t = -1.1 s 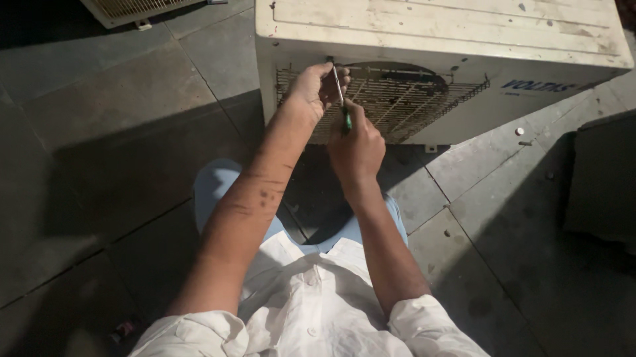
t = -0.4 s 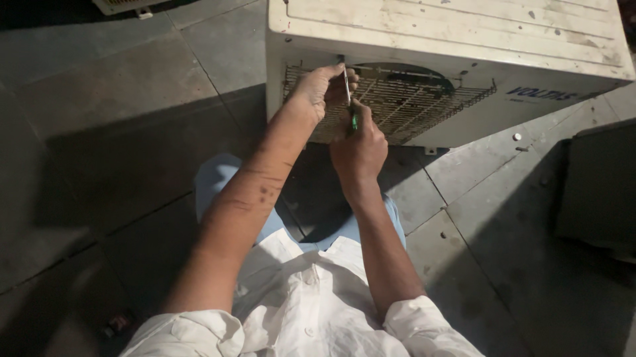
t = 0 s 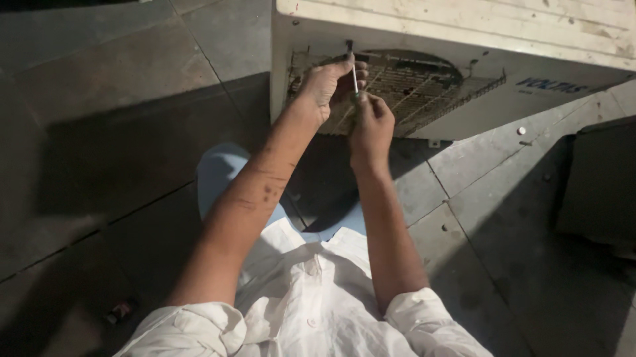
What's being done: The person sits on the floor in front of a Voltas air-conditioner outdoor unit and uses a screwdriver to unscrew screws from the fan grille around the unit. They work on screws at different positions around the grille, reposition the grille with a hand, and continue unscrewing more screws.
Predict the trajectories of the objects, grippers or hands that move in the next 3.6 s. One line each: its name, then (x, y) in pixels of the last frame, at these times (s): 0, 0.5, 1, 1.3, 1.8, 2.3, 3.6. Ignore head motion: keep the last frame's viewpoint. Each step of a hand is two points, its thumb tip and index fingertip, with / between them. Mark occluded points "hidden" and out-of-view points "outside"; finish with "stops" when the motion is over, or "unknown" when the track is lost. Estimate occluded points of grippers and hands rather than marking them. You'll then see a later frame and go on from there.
left hand: (351, 58)/(359, 67) (360, 62)/(366, 69) (354, 73)/(360, 73) (356, 70)/(360, 75) (360, 73)/(357, 82) (359, 58)/(350, 73) (358, 70)/(358, 80)
right hand: (364, 93)/(359, 95) (370, 91)/(362, 96) (356, 100)/(360, 97) (374, 88)/(366, 93) (361, 97)/(362, 99) (348, 105)/(360, 99) (360, 99)/(362, 99)

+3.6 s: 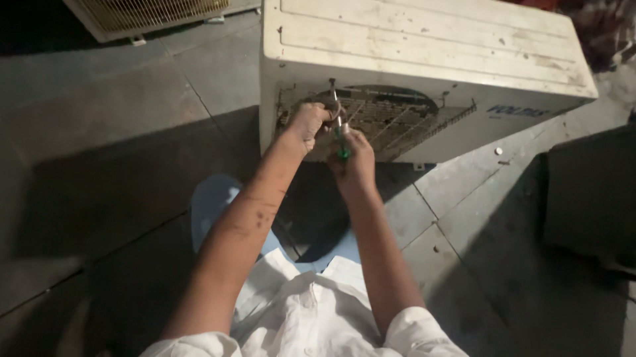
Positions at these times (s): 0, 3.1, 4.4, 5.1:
green-handled screwdriver: (340, 127) (326, 183) (271, 142) (263, 164)
left hand: (342, 103)/(343, 112) (253, 35)/(248, 6) (248, 142)/(257, 143) (244, 132)/(251, 130)
right hand: (345, 130)/(347, 129) (315, 188)/(316, 184) (261, 153)/(262, 145) (259, 168)/(257, 169)

